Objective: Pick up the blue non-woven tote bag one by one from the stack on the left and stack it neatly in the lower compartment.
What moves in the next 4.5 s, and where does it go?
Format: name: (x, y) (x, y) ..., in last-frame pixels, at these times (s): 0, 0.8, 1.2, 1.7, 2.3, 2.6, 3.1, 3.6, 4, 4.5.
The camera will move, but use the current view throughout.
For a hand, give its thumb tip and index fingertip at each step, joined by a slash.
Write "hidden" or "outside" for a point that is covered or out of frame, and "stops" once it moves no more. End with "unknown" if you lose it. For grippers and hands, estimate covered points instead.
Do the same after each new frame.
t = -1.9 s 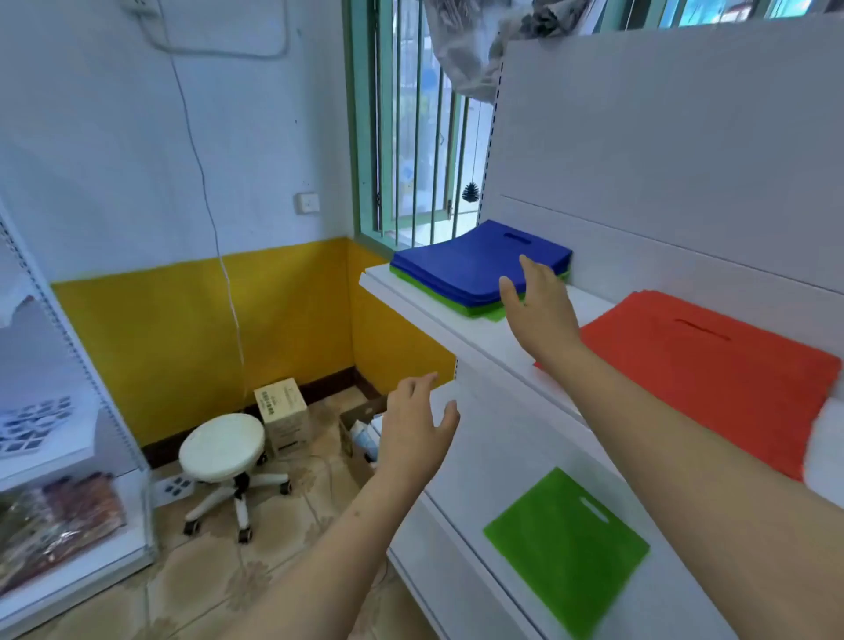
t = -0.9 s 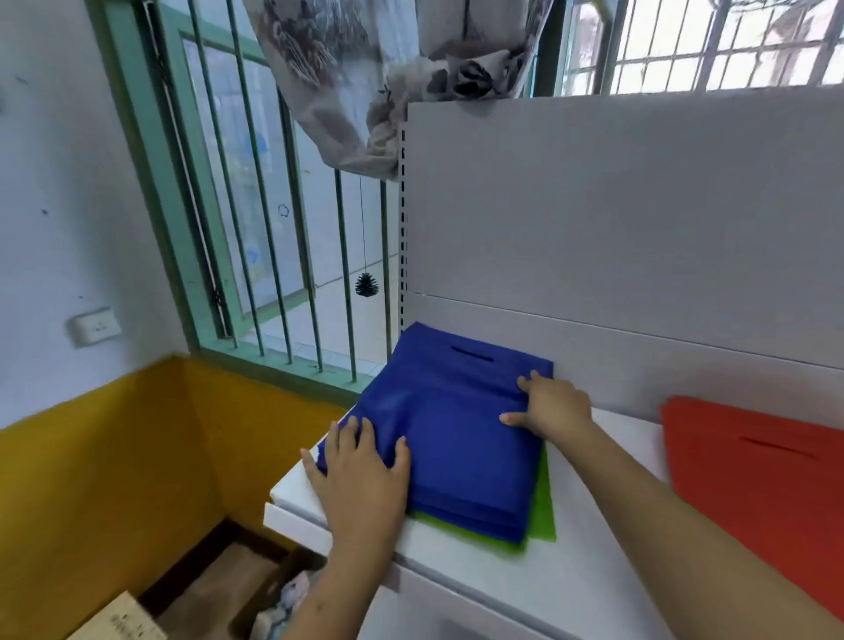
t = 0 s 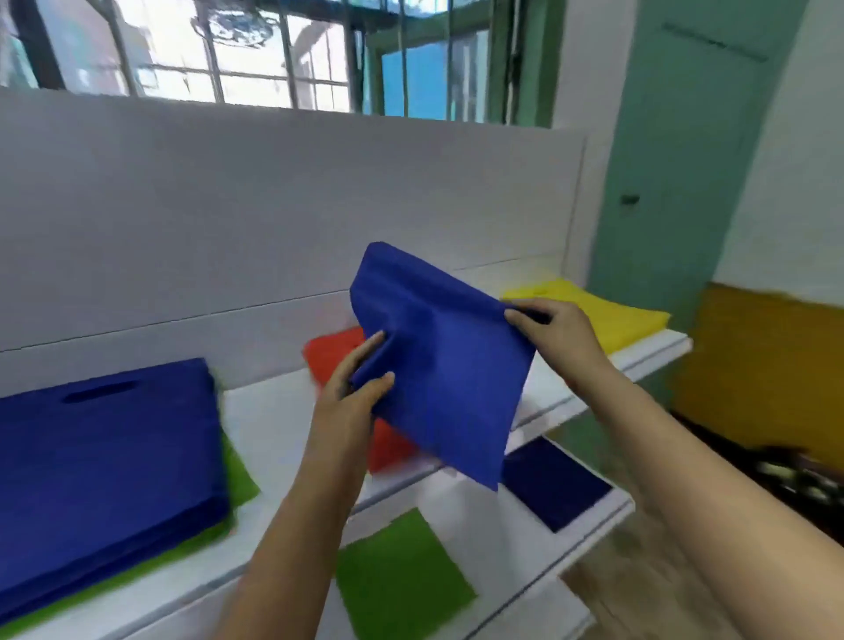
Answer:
blue non-woven tote bag: (442, 363) (694, 543) (615, 541) (570, 520) (527, 481) (526, 488) (511, 466) stops
left hand: (390, 380)/(389, 334) (632, 524)/(650, 522) (570, 527)/(566, 536) (559, 530)/(560, 528) (547, 498)/(547, 510) (552, 505)/(531, 509) (563, 522)/(534, 523) (464, 619)/outside (258, 576)/(180, 606) (26, 503)/outside
right hand: (507, 311)/(498, 306) (789, 500)/(781, 498) (683, 475)/(681, 489) (605, 459)/(603, 463) (589, 471)/(586, 460) (598, 487)/(597, 480) (538, 461)/(525, 443) (434, 563)/(360, 529) (253, 377)/(249, 334) (154, 428)/(187, 366)

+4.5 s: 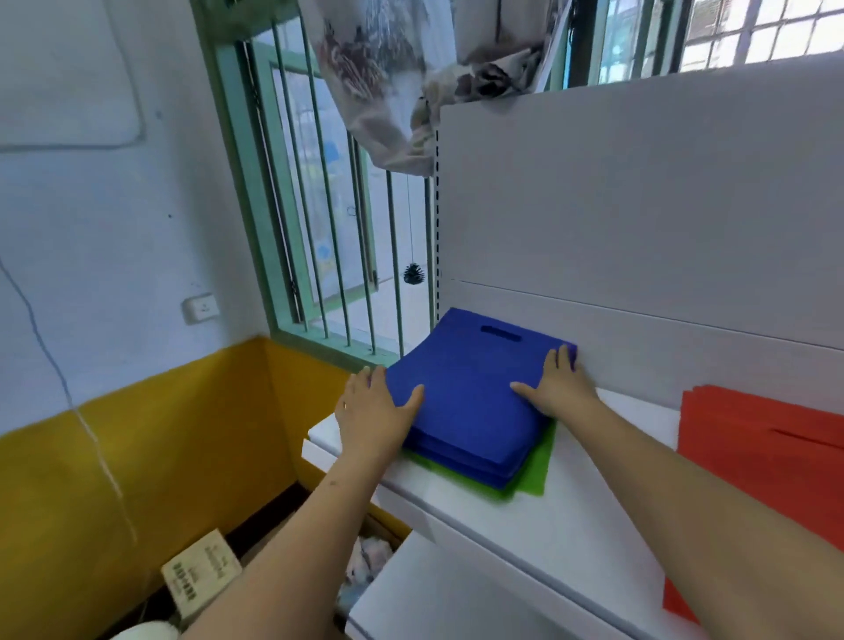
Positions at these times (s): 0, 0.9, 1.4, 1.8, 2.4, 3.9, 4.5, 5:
blue non-woven tote bag: (468, 389) (507, 369) hidden hidden hidden outside hidden hidden
left hand: (420, 382)/(380, 361) (464, 383)/(484, 346) unknown
right hand: (507, 380)/(556, 344) (626, 356)/(623, 381) unknown

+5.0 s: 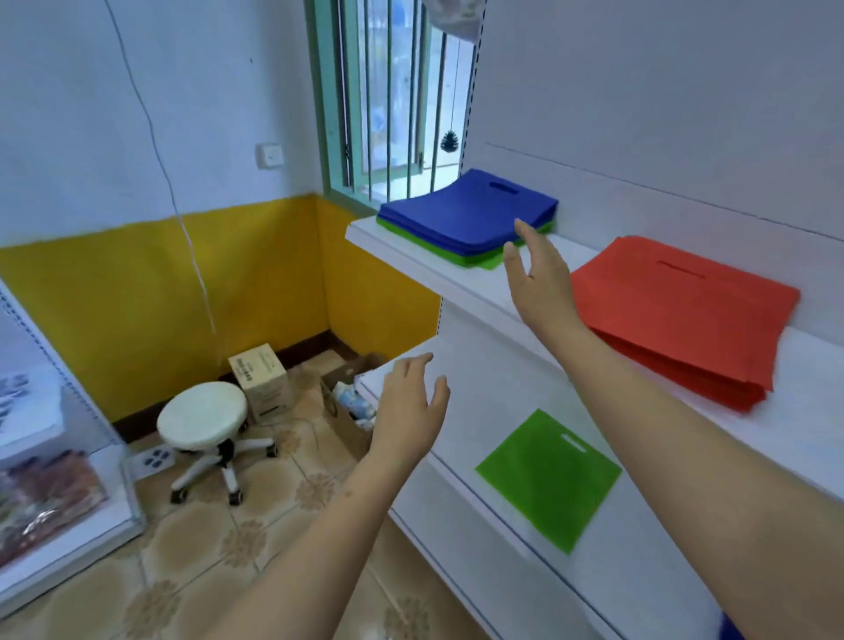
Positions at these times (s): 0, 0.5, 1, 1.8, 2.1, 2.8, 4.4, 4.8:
blue non-woven tote bag: (468, 211) (468, 211) (467, 218) (476, 179) (553, 178) outside outside outside
left hand: (441, 373)/(430, 351) (424, 213)/(413, 201) (426, 208)/(411, 197) (430, 173)/(439, 161) (479, 186)/(491, 168) outside outside outside
right hand: (510, 244)/(518, 223) (492, 192)/(520, 186) (503, 221)/(527, 209) (523, 177)/(514, 179) (610, 185)/(621, 181) outside outside outside

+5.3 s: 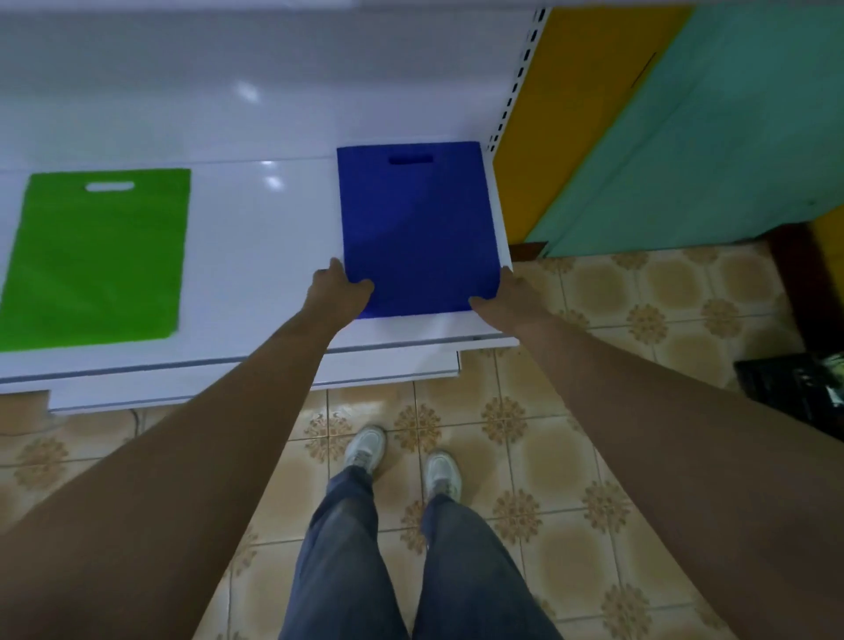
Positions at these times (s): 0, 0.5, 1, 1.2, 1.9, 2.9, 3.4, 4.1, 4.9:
blue non-woven tote bag: (418, 227) (359, 187) stops
blue non-woven tote bag: hidden hidden hidden hidden hidden hidden hidden outside (405, 293)
left hand: (365, 281)/(343, 268) outside unknown
right hand: (464, 296)/(492, 272) outside unknown

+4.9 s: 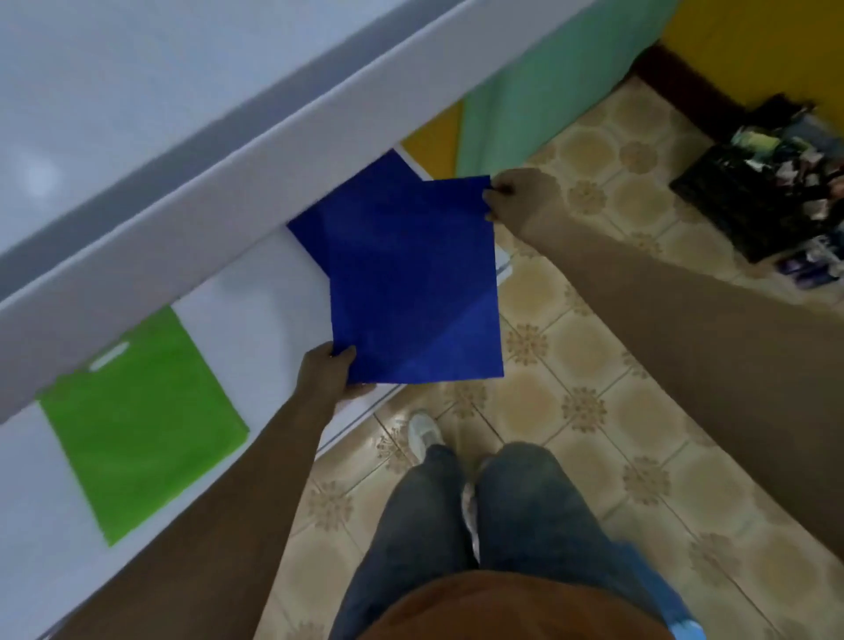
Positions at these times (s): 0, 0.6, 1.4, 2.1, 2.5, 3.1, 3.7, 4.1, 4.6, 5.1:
blue non-woven tote bag: (415, 284) (377, 229) (392, 230) stops
left hand: (356, 352)/(359, 348) (365, 289)/(356, 297) (335, 354)/(280, 350) unknown
right hand: (492, 194)/(492, 214) (437, 229)/(462, 210) (257, 276)/(245, 230) unknown

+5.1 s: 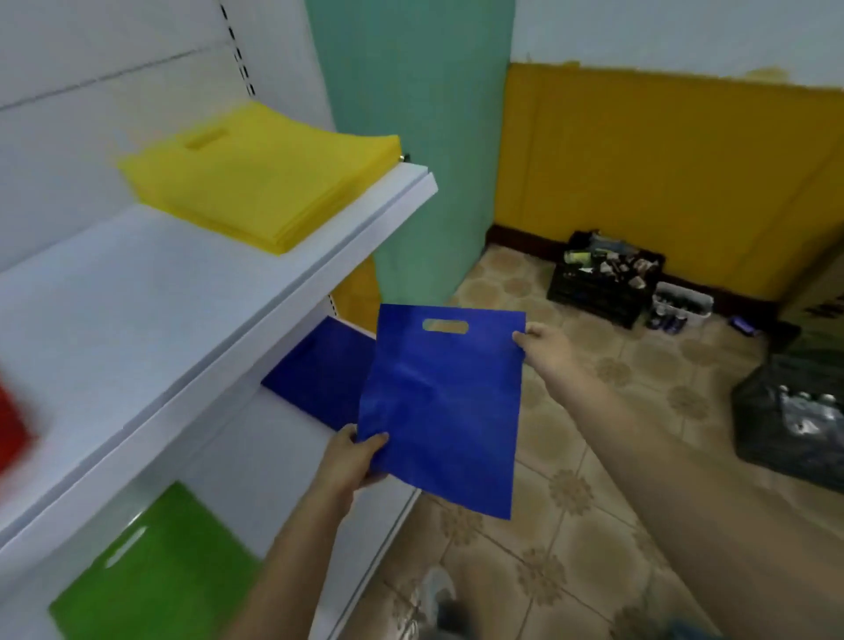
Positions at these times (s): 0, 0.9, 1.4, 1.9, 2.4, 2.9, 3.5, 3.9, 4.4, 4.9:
blue non-woven tote bag: (444, 402) (343, 360) stops
left hand: (387, 432)/(380, 431) (340, 414)/(335, 414) (339, 414)/(339, 420) (285, 493)/(255, 506) outside unknown
right hand: (516, 333)/(505, 341) (390, 349)/(392, 340) (404, 364)/(404, 353) (243, 437)/(241, 418) unknown

